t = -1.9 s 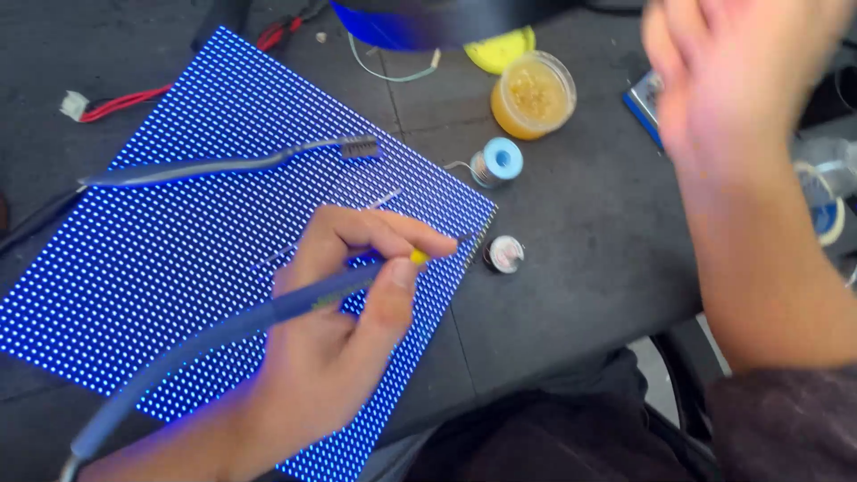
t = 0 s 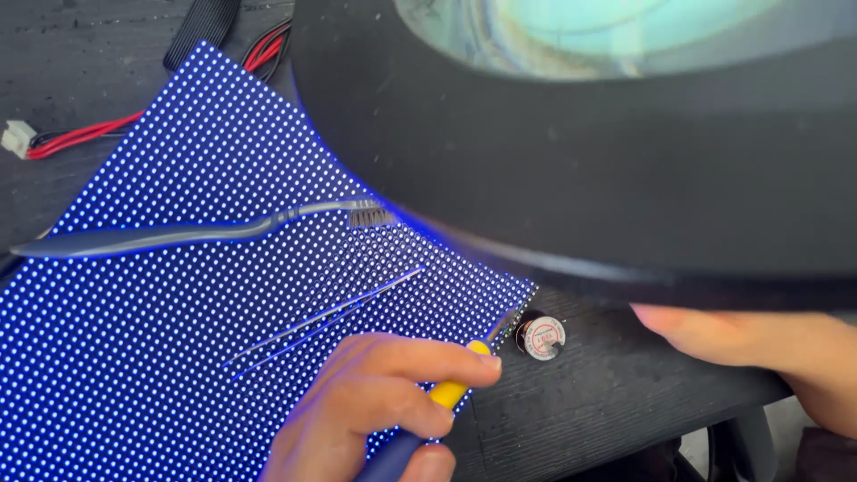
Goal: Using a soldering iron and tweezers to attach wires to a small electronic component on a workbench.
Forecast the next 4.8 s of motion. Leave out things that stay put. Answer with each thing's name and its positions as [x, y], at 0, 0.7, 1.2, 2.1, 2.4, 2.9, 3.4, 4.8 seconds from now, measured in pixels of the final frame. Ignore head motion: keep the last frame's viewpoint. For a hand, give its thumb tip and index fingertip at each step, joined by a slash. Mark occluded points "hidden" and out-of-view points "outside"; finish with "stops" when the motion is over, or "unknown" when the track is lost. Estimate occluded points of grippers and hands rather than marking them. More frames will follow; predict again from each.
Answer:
blue and yellow soldering iron: [435, 408] [406, 437] [422, 425] [411, 428] [408, 427] [411, 425] [411, 426] [409, 433]
black curved tweezers: hidden [575, 289] [567, 296] [554, 309] stops
left hand: [445, 432]/[439, 430] [414, 474]/[402, 460] [440, 449]/[421, 450] [415, 471]/[407, 466] [409, 469]/[407, 465] [419, 470]/[404, 478] [424, 473]/[405, 477] [416, 462]/[410, 470]
right hand: [616, 277]/[562, 250] [571, 299]/[558, 285] [562, 303]/[546, 287] [557, 315]/[537, 297] [553, 318]/[534, 301] stops

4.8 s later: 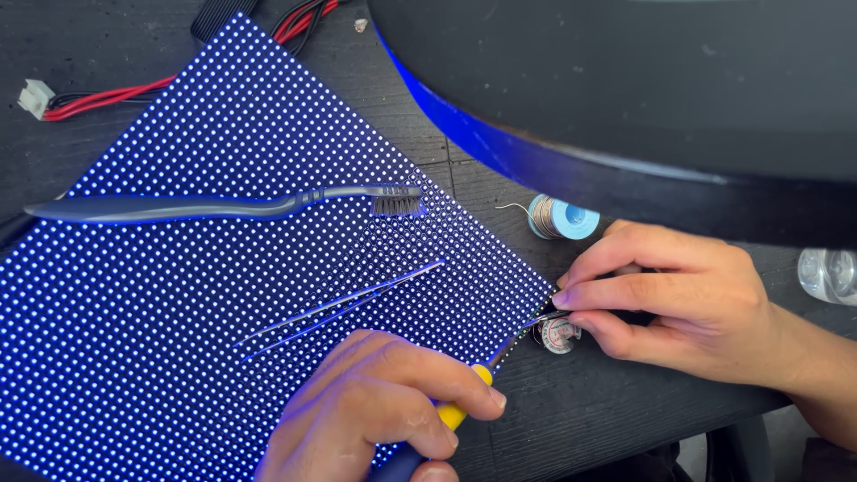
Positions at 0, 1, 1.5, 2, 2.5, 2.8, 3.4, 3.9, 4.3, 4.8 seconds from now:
blue and yellow soldering iron: [443, 422] [446, 423] [448, 424] [464, 410] [464, 411] [465, 410] [464, 412] [467, 412] [476, 407] [477, 403]
black curved tweezers: [578, 312] [580, 312] [594, 294] stops
left hand: [454, 451]/[440, 461] [470, 454]/[439, 476] [466, 469]/[435, 479] [479, 443]/[458, 443] [476, 450]/[457, 448] [475, 448]/[457, 446] [476, 447]/[454, 447] [477, 445]/[462, 441] [488, 422]/[473, 438] [480, 419]/[479, 433]
right hand: [575, 317]/[562, 301] [577, 318]/[564, 302] [601, 314]/[585, 285] stops

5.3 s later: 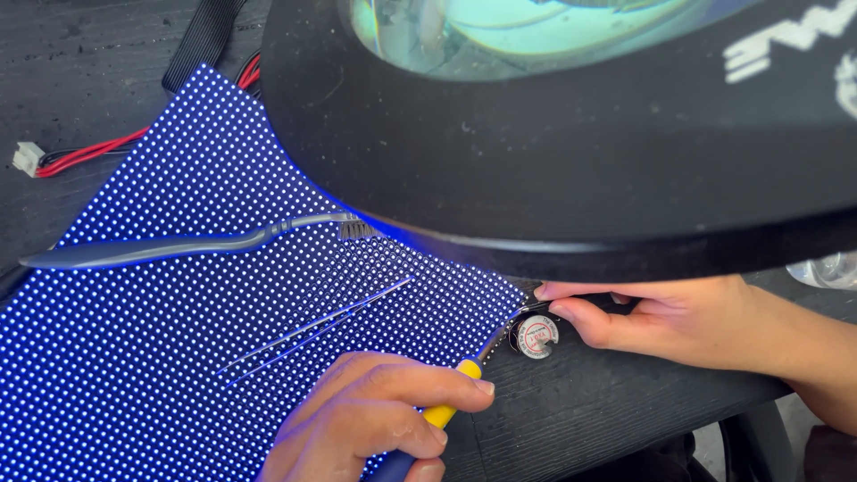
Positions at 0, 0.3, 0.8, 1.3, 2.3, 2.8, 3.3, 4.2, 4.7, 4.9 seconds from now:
blue and yellow soldering iron: [433, 419] [433, 420] [429, 426] [412, 437] [406, 445] stops
black curved tweezers: [562, 300] [562, 300] [562, 300] [563, 300] [552, 318] stops
left hand: [440, 441]/[435, 453] [443, 444]/[439, 455] [436, 445]/[429, 472] [381, 478]/[416, 479] [389, 458]/outside [388, 465]/outside [388, 465]/outside [386, 465]/outside stops
right hand: [567, 319]/[546, 289] [568, 321]/[547, 292] [568, 321]/[547, 292] [565, 318]/[549, 294] [554, 331]/[539, 304] [551, 330]/[537, 307] stops

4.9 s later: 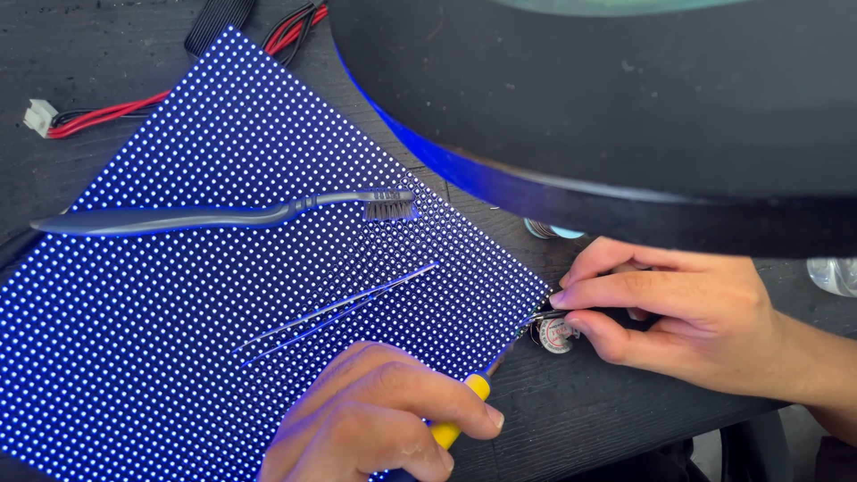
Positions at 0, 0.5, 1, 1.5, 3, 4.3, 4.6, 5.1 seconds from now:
left hand: [424, 460]/outside [416, 458]/outside [421, 465]/outside [426, 459]/outside [448, 446]/outside [457, 447]/outside [453, 461]/outside [457, 447]/outside

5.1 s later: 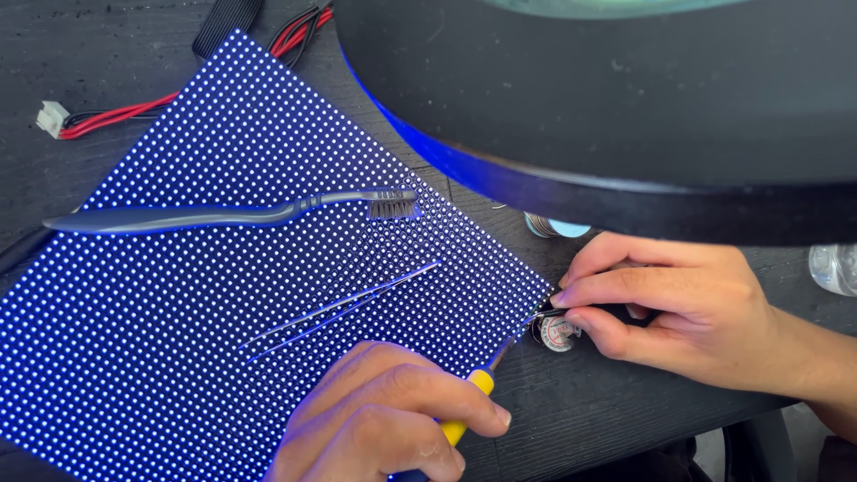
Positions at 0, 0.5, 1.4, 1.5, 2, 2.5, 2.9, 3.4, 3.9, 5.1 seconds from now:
left hand: [455, 435]/outside [441, 447]/outside [453, 436]/[453, 479] [455, 441]/outside [455, 435]/[450, 480] [447, 438]/outside [453, 436]/outside [450, 446]/[452, 477] [448, 441]/outside [440, 435]/[448, 481]

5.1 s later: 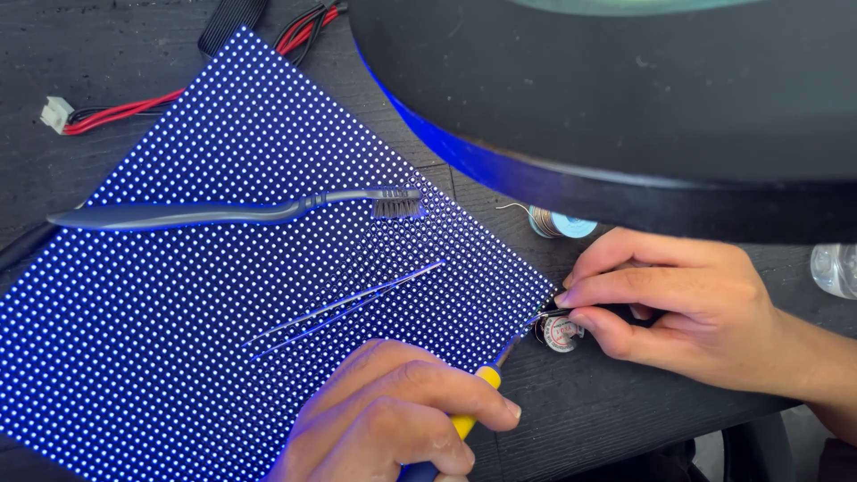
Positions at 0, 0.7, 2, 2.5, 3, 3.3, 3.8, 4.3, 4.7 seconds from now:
left hand: [449, 434]/[455, 480] [451, 439]/[455, 481] [454, 441]/outside [463, 450]/outside [453, 447]/[455, 481] [445, 448]/[452, 481] stops

